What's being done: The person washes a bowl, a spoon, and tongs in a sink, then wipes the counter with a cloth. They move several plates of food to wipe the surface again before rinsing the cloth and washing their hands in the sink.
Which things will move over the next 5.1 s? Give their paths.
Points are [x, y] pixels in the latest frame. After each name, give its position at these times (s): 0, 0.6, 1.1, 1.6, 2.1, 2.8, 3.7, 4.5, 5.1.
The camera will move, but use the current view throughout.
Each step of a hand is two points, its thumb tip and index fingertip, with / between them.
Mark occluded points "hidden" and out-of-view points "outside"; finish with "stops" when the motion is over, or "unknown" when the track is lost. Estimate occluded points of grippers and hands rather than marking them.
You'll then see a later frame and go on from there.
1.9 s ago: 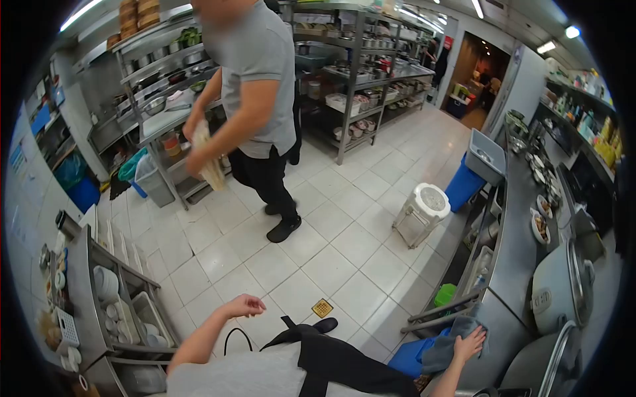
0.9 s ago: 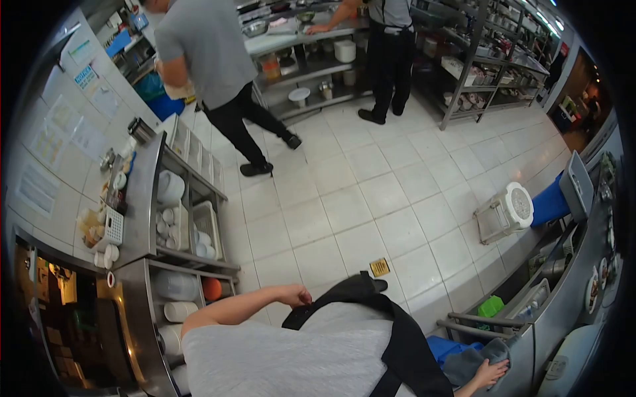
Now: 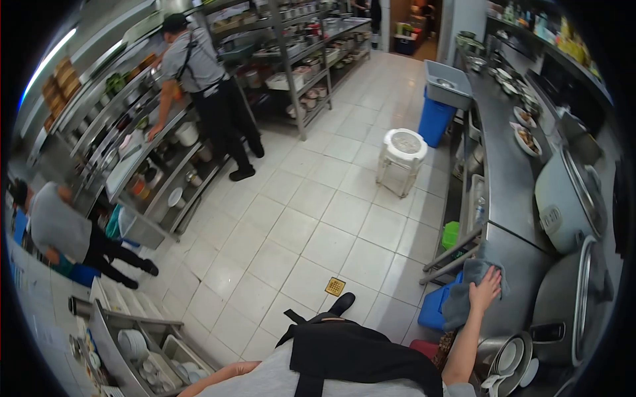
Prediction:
gray-blue cleaning cloth: [469, 288] [481, 276] [480, 296] [481, 306] [473, 330] [458, 356] outside [525, 320] [501, 374]
steel pot with cups and white rice paddles: [500, 361] [500, 361] [500, 361] [500, 361] [500, 361] [500, 361] [502, 361] [507, 266] [531, 231]
left hand: [269, 363]/[276, 365] [263, 348]/[269, 343] [296, 314]/[298, 315] [347, 282]/[345, 282] [363, 286]/[361, 285] [341, 294]/[338, 293] [509, 348]/[497, 343] [495, 256]/[493, 260] [519, 223]/[519, 229]
right hand: [475, 283]/[495, 264] [475, 283]/[497, 267] [468, 309]/[491, 293] [469, 327]/[488, 313] [460, 346]/[477, 332] [446, 366]/[457, 356] outside [514, 309]/[529, 313] [496, 371]/[505, 378]

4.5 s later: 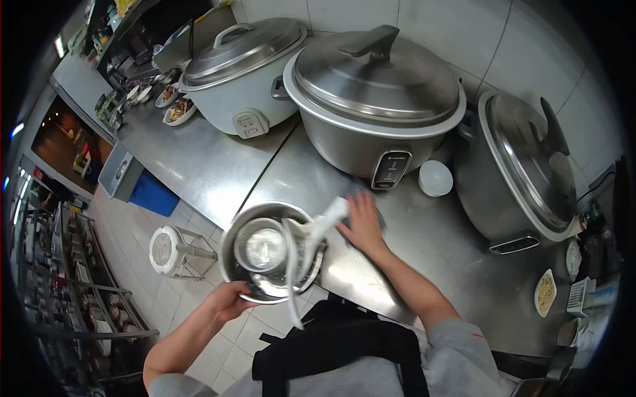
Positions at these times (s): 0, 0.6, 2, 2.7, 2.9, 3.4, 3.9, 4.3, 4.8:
gray-blue cleaning cloth: [360, 203] [422, 234] [438, 181] [431, 192] [410, 261] [506, 336] [496, 291] [535, 338] [553, 321]
steel pot with cups and white rice paddles: [271, 252] [242, 190] [291, 174] stops
small white bowl: [435, 178] [435, 178] [409, 204] [365, 232] [389, 215] [434, 183] [439, 189] stops
left hand: [249, 287]/[259, 278] [224, 222]/[234, 215] [397, 219]/[394, 212] [350, 253]/[349, 241] [372, 233]/[374, 222] [424, 198]/[425, 185] [483, 274]/[489, 259] [526, 309]/[527, 294] [538, 292]/[540, 283]
right hand: [339, 221]/[353, 194] [415, 241]/[430, 226] [450, 157]/[443, 160] [424, 173]/[428, 163] [391, 232]/[394, 214] [505, 331]/[514, 332] [492, 283]/[502, 273] [530, 339]/[540, 334] [557, 312]/[563, 313]

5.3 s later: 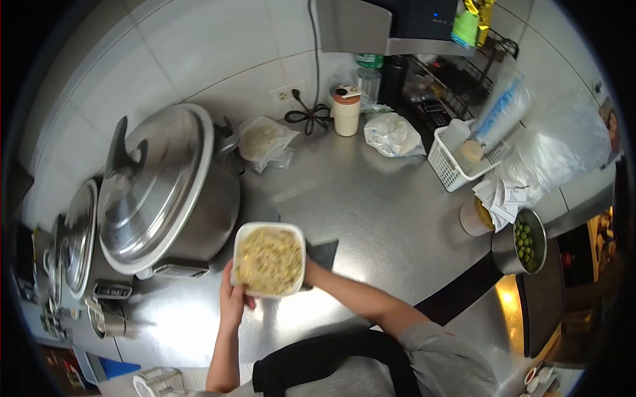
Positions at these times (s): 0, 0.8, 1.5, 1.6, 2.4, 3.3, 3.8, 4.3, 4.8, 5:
gray-blue cleaning cloth: [318, 258] [355, 329] outside outside outside [130, 396] outside [86, 363] [75, 347] [72, 346]
square white dish of food: [268, 260] [378, 231] [378, 231] hidden hidden hidden hidden hidden hidden hidden
left hand: [243, 281]/[235, 258] [327, 280]/[310, 259] outside outside outside outside outside [81, 362]/[85, 361] [74, 348]/[76, 345] [69, 344]/[69, 341]
right hand: [277, 246]/[268, 231] [343, 317]/[339, 297] outside outside outside [122, 390]/[122, 388] [99, 395]/[95, 391] [84, 357]/[83, 347] [74, 344]/[72, 339] [72, 344]/[72, 343]

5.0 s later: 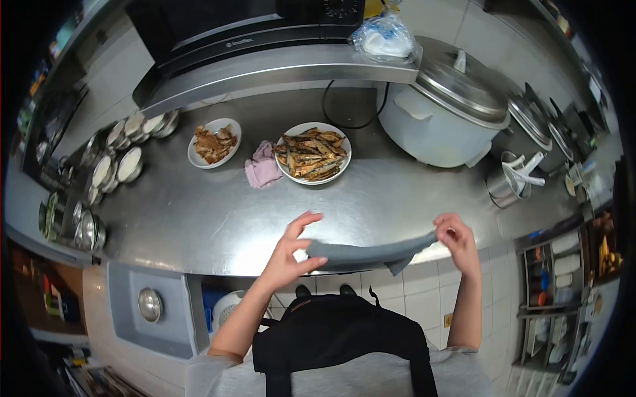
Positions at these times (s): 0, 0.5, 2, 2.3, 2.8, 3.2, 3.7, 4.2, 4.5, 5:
gray-blue cleaning cloth: [370, 255] [378, 247] [374, 132] [363, 147] [338, 181] [223, 230] [229, 226] [252, 162] [215, 185] [227, 119]
white bowl of small fried fish: [312, 154] [312, 154] [285, 162] [272, 129] [277, 122] [278, 112] stops
pink cloth: [262, 167] [262, 167] [262, 167] [262, 167] [262, 167] [257, 155] [352, 169] stops
white plate with a large fried fish: [215, 143] [215, 143] [215, 143] [215, 143] [215, 143] [215, 143] [215, 143] [209, 142] [160, 158] [134, 266]
left hand: [325, 253]/[321, 245] [384, 234]/[390, 223] [263, 184]/[260, 178] [262, 127]/[264, 124] [262, 117]/[262, 119] [250, 159]/[254, 151] [348, 164]/[344, 135] [206, 160]/[202, 158] [158, 185]/[156, 179] [144, 301]/[139, 296]
right hand: [438, 232]/[439, 228] [395, 233]/[386, 216] [351, 117]/[363, 107] [340, 111]/[341, 100] [334, 199]/[332, 178] [221, 251]/[213, 233] [242, 247]/[230, 230] [241, 168]/[244, 154] [208, 199]/[202, 184] [217, 118]/[224, 108]

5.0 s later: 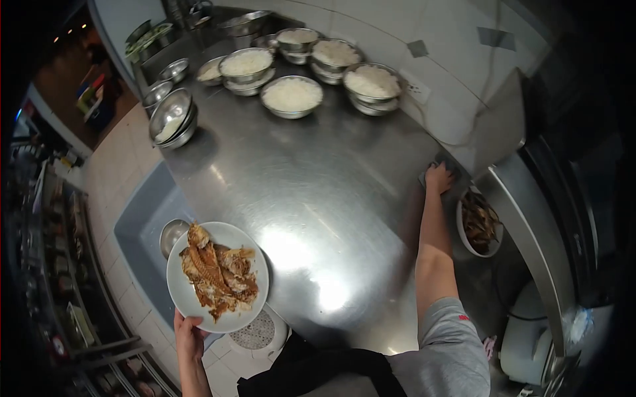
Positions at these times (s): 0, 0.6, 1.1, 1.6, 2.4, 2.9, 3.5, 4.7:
gray-blue cleaning cloth: [435, 175] [311, 125] [211, 157] [302, 298] outside [281, 377] [416, 306] [228, 237]
white plate with a large fried fish: [218, 277] [194, 298] [195, 301] [198, 302] [204, 308] [293, 182] [347, 147] [347, 147]
left hand: [199, 317]/[191, 293] [190, 336]/[180, 322] [195, 342]/[185, 329] [186, 338]/[177, 317] [170, 328]/[177, 307] [260, 212]/[262, 193] [207, 232]/[228, 215] [94, 334]/[96, 327]
right hand: [429, 162]/[442, 158] [301, 125]/[305, 119] [205, 160]/[203, 160] [304, 318]/[301, 310] outside/[352, 396] [288, 387]/[284, 372] [408, 304]/[425, 285] [227, 228]/[233, 212]

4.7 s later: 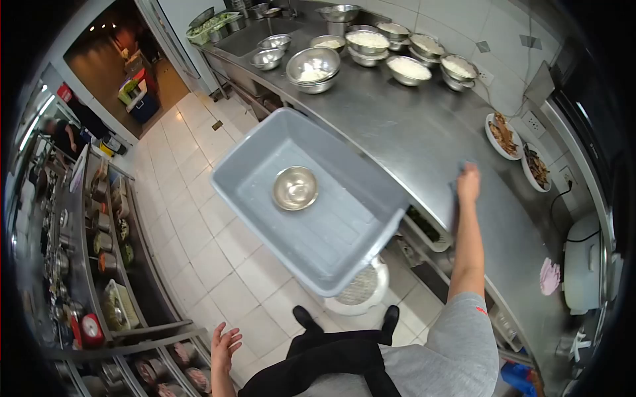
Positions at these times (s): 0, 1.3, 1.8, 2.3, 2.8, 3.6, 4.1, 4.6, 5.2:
gray-blue cleaning cloth: [462, 179] [368, 100] [310, 104] [274, 73] [288, 72] [290, 70] [287, 69] [278, 60] [275, 42]
empty steel bowl: [266, 59] [266, 59] [266, 59] [266, 59] [275, 59] [258, 60] [239, 37] stops
steel bowl with dark food scraps: [274, 43] [274, 43] [274, 43] [274, 43] [274, 43] [274, 43] [274, 43] [285, 43] [271, 22]
left hand: [229, 329]/[224, 320] [203, 137]/[209, 133] [176, 106]/[183, 103] [246, 52]/[251, 52] [264, 57]/[265, 57] [253, 61]/[254, 61] [270, 42]/[273, 43] [275, 33]/[280, 34] [258, 19]/[260, 18]
right hand: [466, 171]/[468, 161] [372, 93]/[373, 87] [308, 107]/[313, 101] [278, 71]/[282, 63] [285, 77]/[291, 68] [285, 73]/[297, 65] [285, 71]/[295, 64] [273, 63]/[282, 58] [277, 43]/[285, 36]

